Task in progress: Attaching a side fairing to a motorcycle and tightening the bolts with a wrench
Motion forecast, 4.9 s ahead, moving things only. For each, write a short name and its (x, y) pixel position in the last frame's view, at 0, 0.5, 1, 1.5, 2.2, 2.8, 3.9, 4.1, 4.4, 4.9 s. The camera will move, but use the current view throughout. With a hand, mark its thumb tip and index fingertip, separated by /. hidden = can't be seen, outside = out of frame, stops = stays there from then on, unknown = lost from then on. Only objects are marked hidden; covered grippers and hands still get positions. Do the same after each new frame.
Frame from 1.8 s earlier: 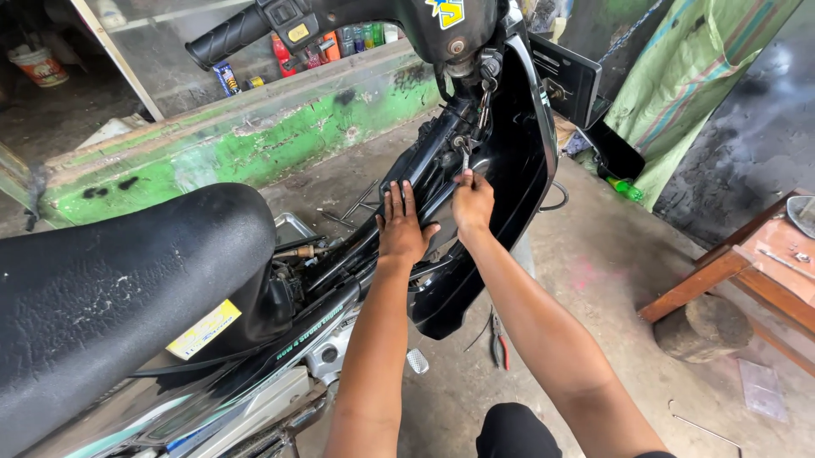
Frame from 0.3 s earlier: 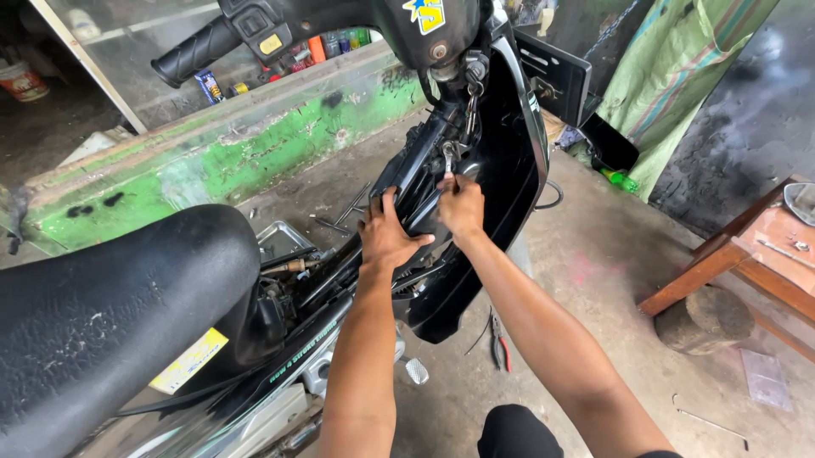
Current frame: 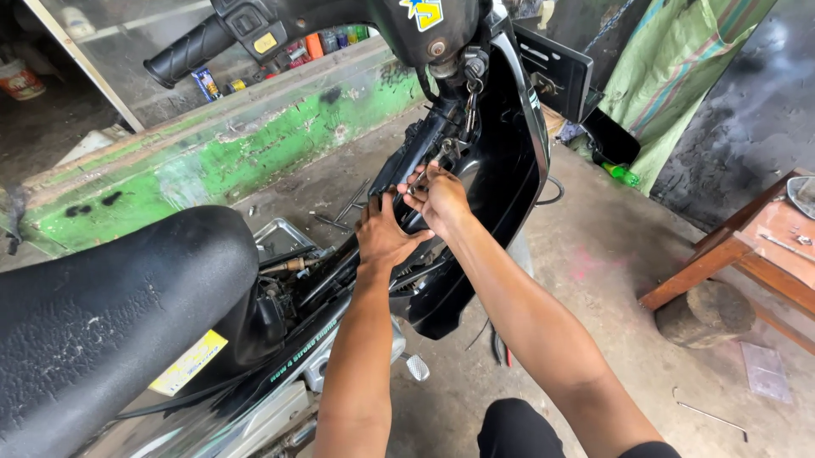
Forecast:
silver combination wrench: (423, 177) (434, 176) (449, 176) (437, 177) (444, 177) (420, 177) (450, 173) (430, 176) (425, 176) (456, 159)
left hand: (425, 235)/(392, 194) (431, 154)/(432, 122) (430, 157)/(435, 140) (429, 158)/(432, 141) (428, 156)/(432, 140) (423, 158)/(429, 144) (424, 154)/(428, 138) stops
right hand: (437, 162)/(420, 170) (438, 172)/(425, 187) (450, 180)/(444, 193) (435, 179)/(427, 198) (443, 179)/(438, 196) (425, 163)/(413, 176) (447, 170)/(451, 184) (436, 169)/(422, 186) (429, 176)/(417, 192) (455, 158)/(466, 166)

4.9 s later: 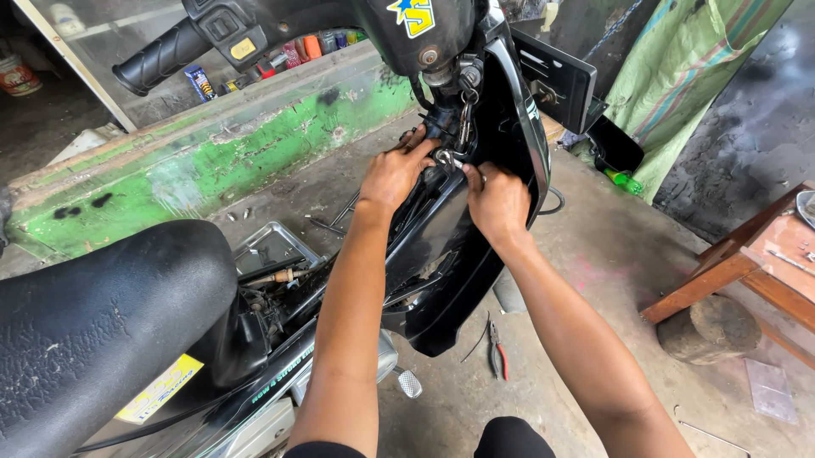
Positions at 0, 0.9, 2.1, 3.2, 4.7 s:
silver combination wrench: (467, 169) (426, 188) (465, 164) (433, 230) (549, 110)
left hand: (432, 161)/(437, 142) (430, 163)/(435, 147) (432, 158)/(435, 141) (422, 150)/(430, 131) (442, 62)/(467, 2)
right hand: (466, 169)/(477, 177) (430, 174)/(414, 189) (458, 161)/(479, 170) (432, 231)/(423, 240) (550, 122)/(547, 108)

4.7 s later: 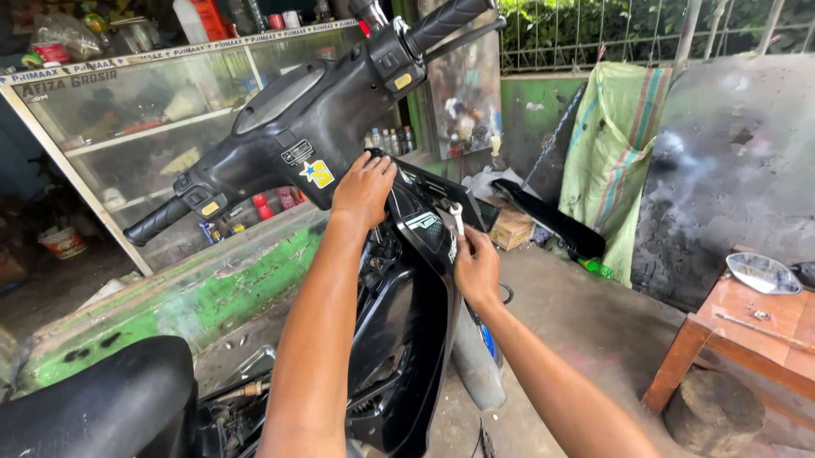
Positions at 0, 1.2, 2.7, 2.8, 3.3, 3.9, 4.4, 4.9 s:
silver combination wrench: (460, 230) (463, 266) outside outside outside outside outside outside
left hand: (379, 203)/(391, 164) (383, 227)/(384, 177) (299, 455)/(279, 423) (298, 456)/(278, 424) (295, 454)/(279, 422) outside outside outside
right hand: (461, 239)/(459, 229) (469, 271)/(466, 257) outside/(387, 454) outside/(378, 457) outside outside outside outside

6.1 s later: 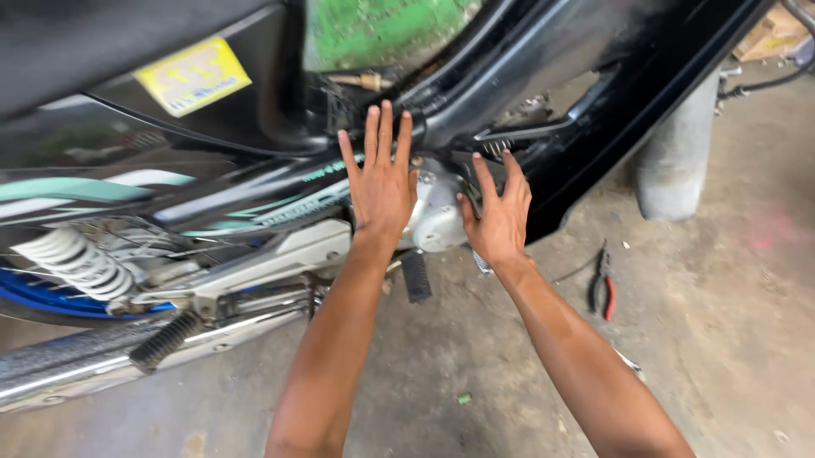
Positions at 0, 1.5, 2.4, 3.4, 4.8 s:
left hand: (409, 169)/(406, 114) (416, 165)/(434, 132) (423, 159)/(457, 134) (412, 176)/(441, 138) (510, 281)/(518, 258)
right hand: (461, 195)/(475, 157) (441, 187)/(448, 151) (472, 201)/(478, 186) (480, 230)/(502, 198) (523, 271)/(521, 260)

